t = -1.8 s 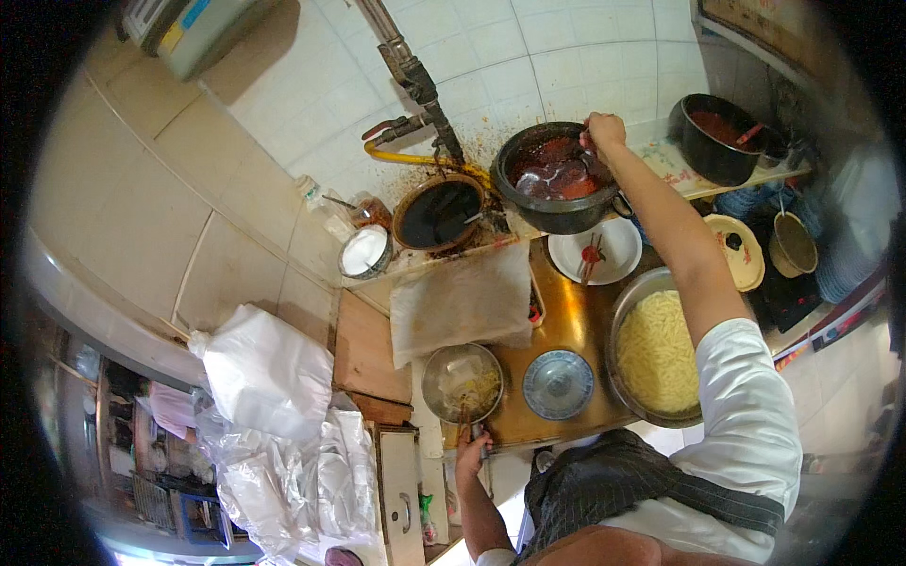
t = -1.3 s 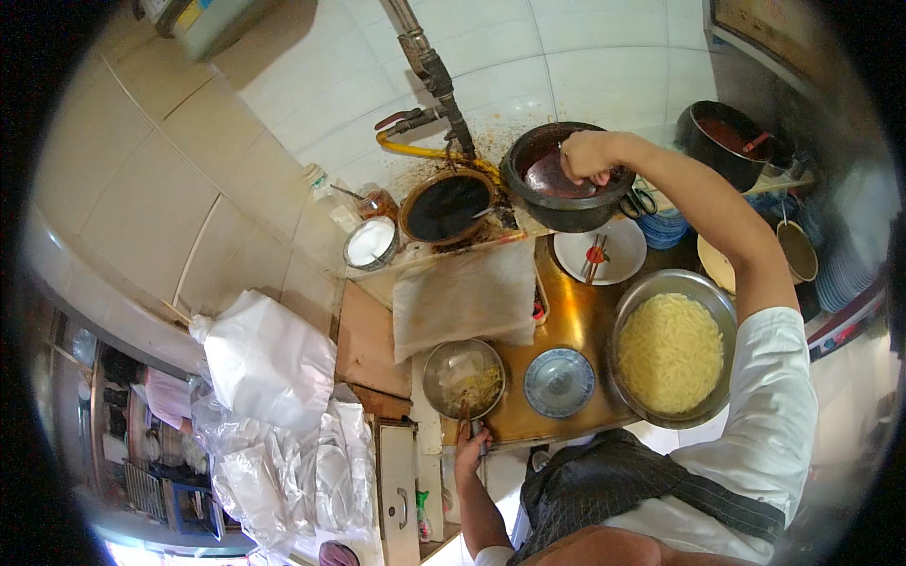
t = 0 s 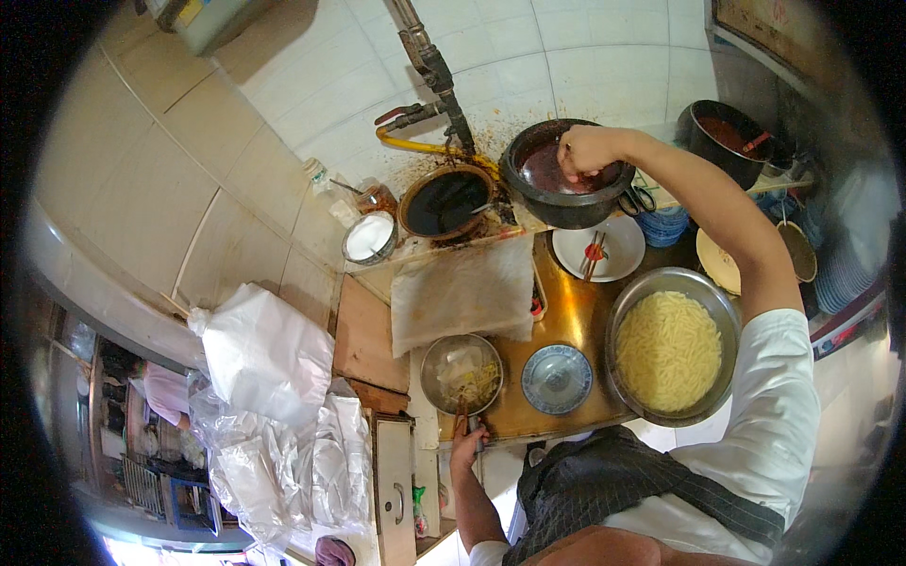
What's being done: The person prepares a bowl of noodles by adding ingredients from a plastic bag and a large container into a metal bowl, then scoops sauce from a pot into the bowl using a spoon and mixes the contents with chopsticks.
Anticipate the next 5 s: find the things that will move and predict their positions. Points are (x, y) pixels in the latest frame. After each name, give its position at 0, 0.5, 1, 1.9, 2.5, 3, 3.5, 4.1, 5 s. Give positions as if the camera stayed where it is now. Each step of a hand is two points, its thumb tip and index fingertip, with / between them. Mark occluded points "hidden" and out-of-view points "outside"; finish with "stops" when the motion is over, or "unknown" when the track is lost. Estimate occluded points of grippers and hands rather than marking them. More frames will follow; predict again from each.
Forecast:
metal ladle with wooden handle: (569, 170) (571, 147) (567, 165) (556, 176) (594, 166) (564, 165) (540, 172) (598, 162) (574, 144)
right hand: (576, 169)/(575, 176) (566, 127)/(565, 130) (566, 155)/(565, 152) (561, 169)/(556, 165) (605, 160)/(603, 164) (565, 144)/(565, 142) (548, 166)/(547, 165) (595, 145)/(596, 152) (567, 113)/(568, 114)

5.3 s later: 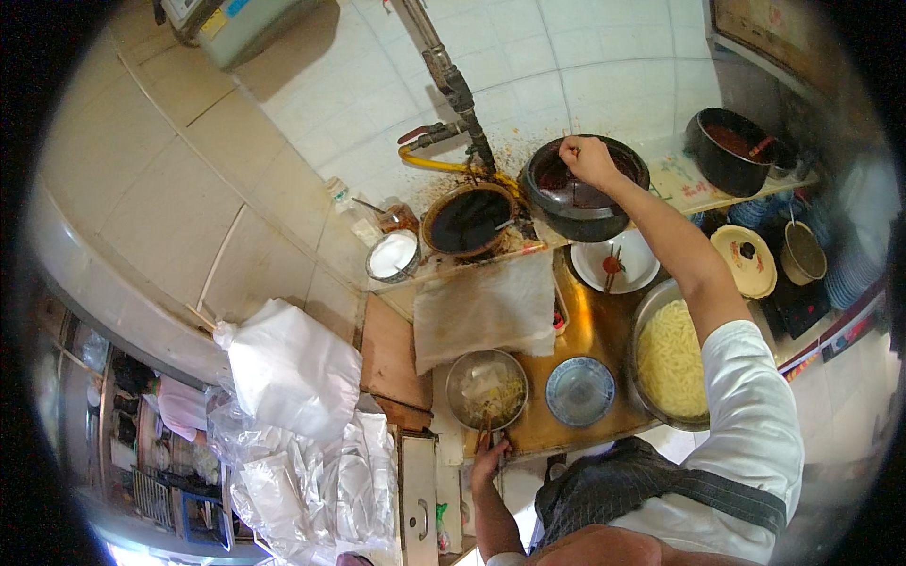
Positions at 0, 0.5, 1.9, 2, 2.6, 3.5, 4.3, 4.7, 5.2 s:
metal ladle with wooden handle: (571, 177) (577, 185) (561, 192) (562, 186) (615, 159) (569, 192) (577, 170) (565, 188) (618, 173)
right hand: (567, 151)/(565, 152) (578, 169)/(579, 176) (561, 177)/(561, 176) (568, 179)/(568, 180) (611, 141)/(614, 150) (569, 179)/(569, 186) (574, 143)/(575, 146) (562, 174)/(566, 183) (620, 159)/(622, 166)

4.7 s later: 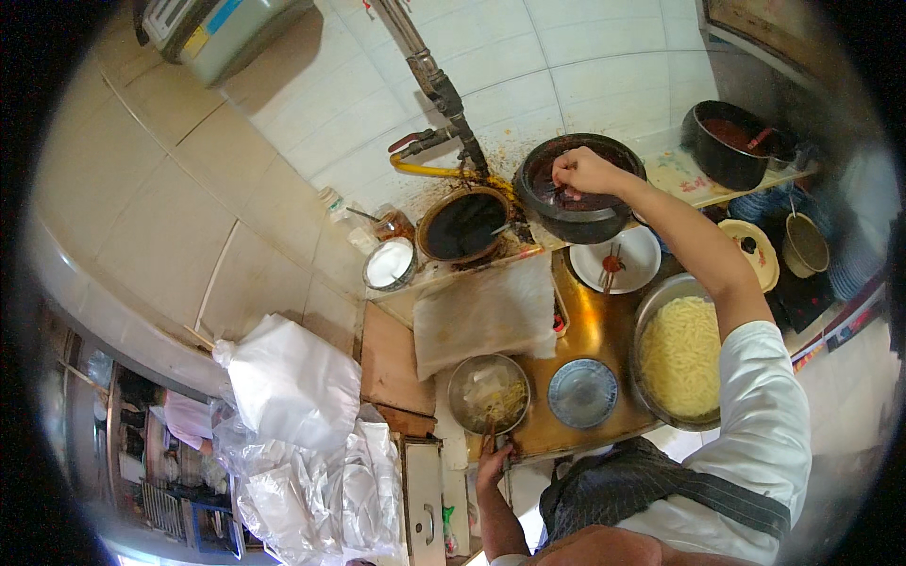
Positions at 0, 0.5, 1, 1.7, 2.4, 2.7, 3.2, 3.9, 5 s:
metal ladle with wooden handle: (562, 190) (616, 173) (566, 180) (585, 193) (608, 185) (598, 178) (586, 181) (576, 186) (589, 158)
right hand: (559, 175)/(563, 184) (617, 158)/(620, 165) (560, 162)/(562, 172) (589, 185)/(589, 192) (614, 180)/(611, 181) (597, 174)/(602, 182) (590, 169)/(587, 170) (574, 165)/(576, 175) (585, 147)/(588, 158)

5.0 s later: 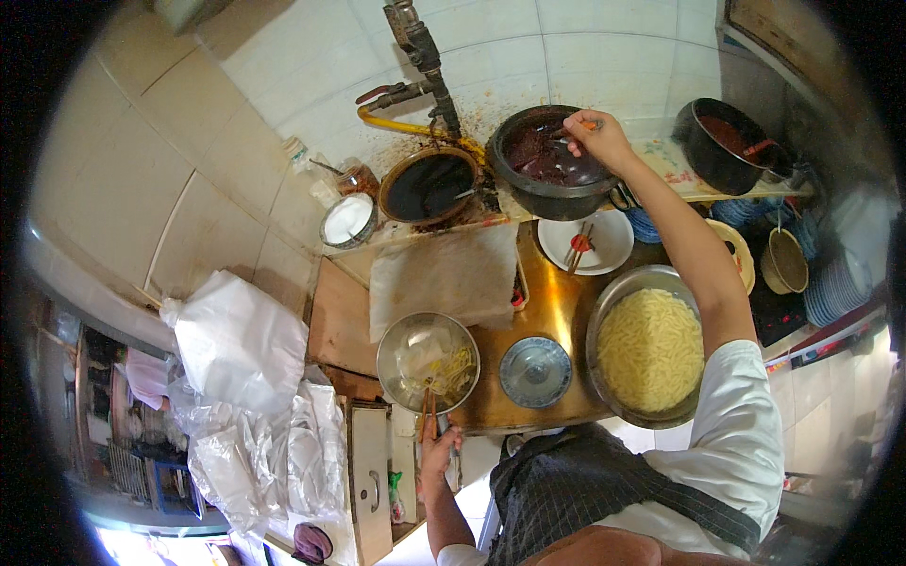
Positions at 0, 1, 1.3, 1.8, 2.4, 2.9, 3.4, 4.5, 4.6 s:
metal ladle with wooden handle: (569, 132) (553, 143) (575, 137) (560, 144) (607, 144) (603, 146) (583, 141) (595, 146) (596, 148)
steel mixing bowl with handle: (428, 364) (491, 334) (490, 332) (501, 333) (512, 328) (518, 307) (521, 290) (542, 262) (542, 261)
pair of long wooden chopsticks: (428, 410) (479, 391) (482, 391) (490, 392) (498, 388) (502, 370) (508, 355) (520, 320) (521, 320)
left hand: (457, 429)/(449, 417) (506, 413)/(500, 402) (509, 412)/(505, 402) (516, 412)/(511, 405) (523, 412)/(519, 410) (526, 392)/(523, 389) (533, 378)/(528, 372) (546, 351)/(541, 341) (546, 351)/(541, 340)
right hand: (566, 120)/(568, 132) (550, 126)/(552, 138) (577, 115)/(573, 126) (555, 134)/(556, 137) (606, 133)/(603, 142) (601, 144)/(602, 153) (587, 127)/(580, 132) (628, 118)/(621, 122) (629, 120)/(621, 124)

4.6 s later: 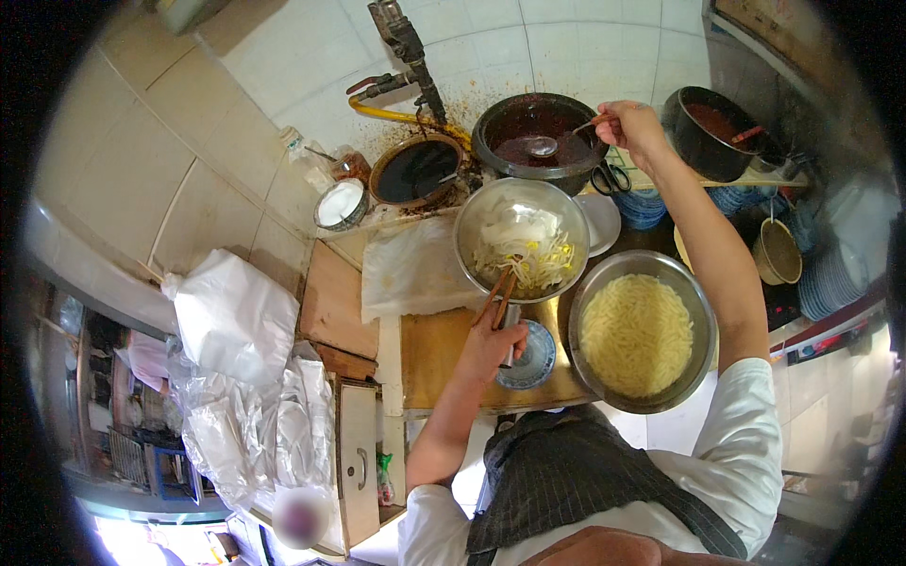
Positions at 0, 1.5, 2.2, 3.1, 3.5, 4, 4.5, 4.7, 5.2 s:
metal ladle with wooden handle: (573, 132) (564, 222) (578, 157) (589, 155) stops
steel mixing bowl with handle: (521, 241) (520, 235) (520, 236) (529, 243) (532, 253) (529, 263) (542, 257) stops
pair of long wooden chopsticks: (500, 297) (491, 289) (494, 290) (505, 301) (500, 311) (483, 267) (512, 251) (503, 249) (462, 239)
left hand: (524, 327)/(520, 318) (517, 321)/(514, 308) (520, 319)/(518, 306) (531, 323)/(531, 315) (515, 335)/(502, 317) (485, 264)/(477, 261) (525, 233)/(509, 240) (502, 217)/(491, 230) (441, 211)/(434, 229)
right hand: (606, 104)/(599, 108) (612, 288)/(602, 274) (651, 151)/(638, 152) (534, 313)/(529, 310) (516, 320)/(510, 307) (511, 326)/(501, 312) (514, 326)/(505, 313) (518, 325)/(509, 316) (526, 334)/(518, 326)

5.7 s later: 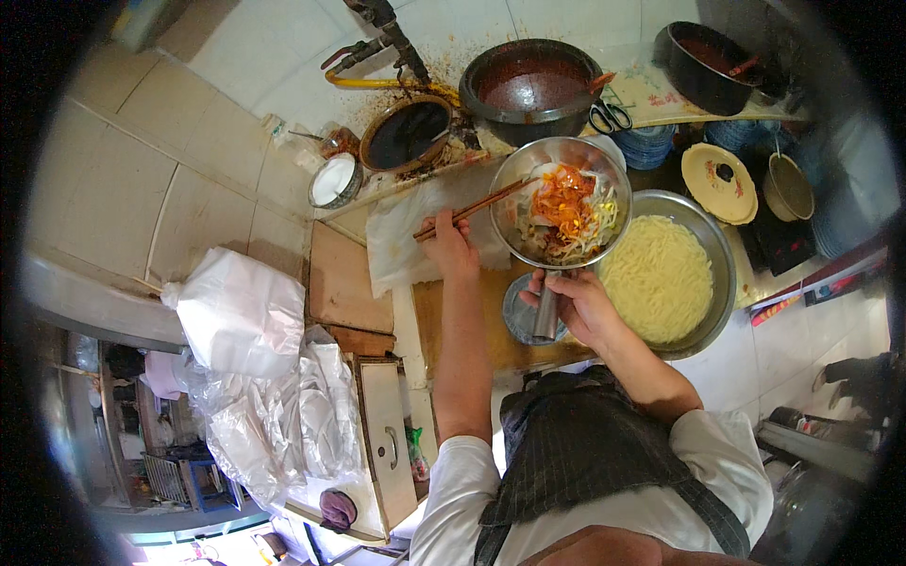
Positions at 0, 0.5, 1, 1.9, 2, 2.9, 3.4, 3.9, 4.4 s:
steel mixing bowl with handle: (561, 202) (567, 181) (507, 231) (459, 313) (458, 315) (451, 330) stops
pair of long wooden chopsticks: (476, 208) (468, 161) (417, 294) (426, 380) stops
small clear plastic bag: hidden hidden hidden hidden hidden (209, 369) (186, 395) (282, 416) (411, 366)
left hand: (447, 207)/(442, 222) (437, 167)/(436, 177) (400, 290)/(397, 304) (441, 401)/(429, 386) (414, 431)/(406, 415) (223, 380)/(225, 375) (177, 395)/(172, 395) (266, 423)/(259, 425) (383, 365)/(375, 359)
right hand: (552, 278)/(546, 265) (562, 256)/(552, 245) (531, 309)/(521, 305) (483, 354)/(484, 357) (492, 354)/(494, 355) (491, 392)/(484, 389) (472, 388)/(467, 385) (290, 413)/(281, 387) (399, 351)/(397, 342)

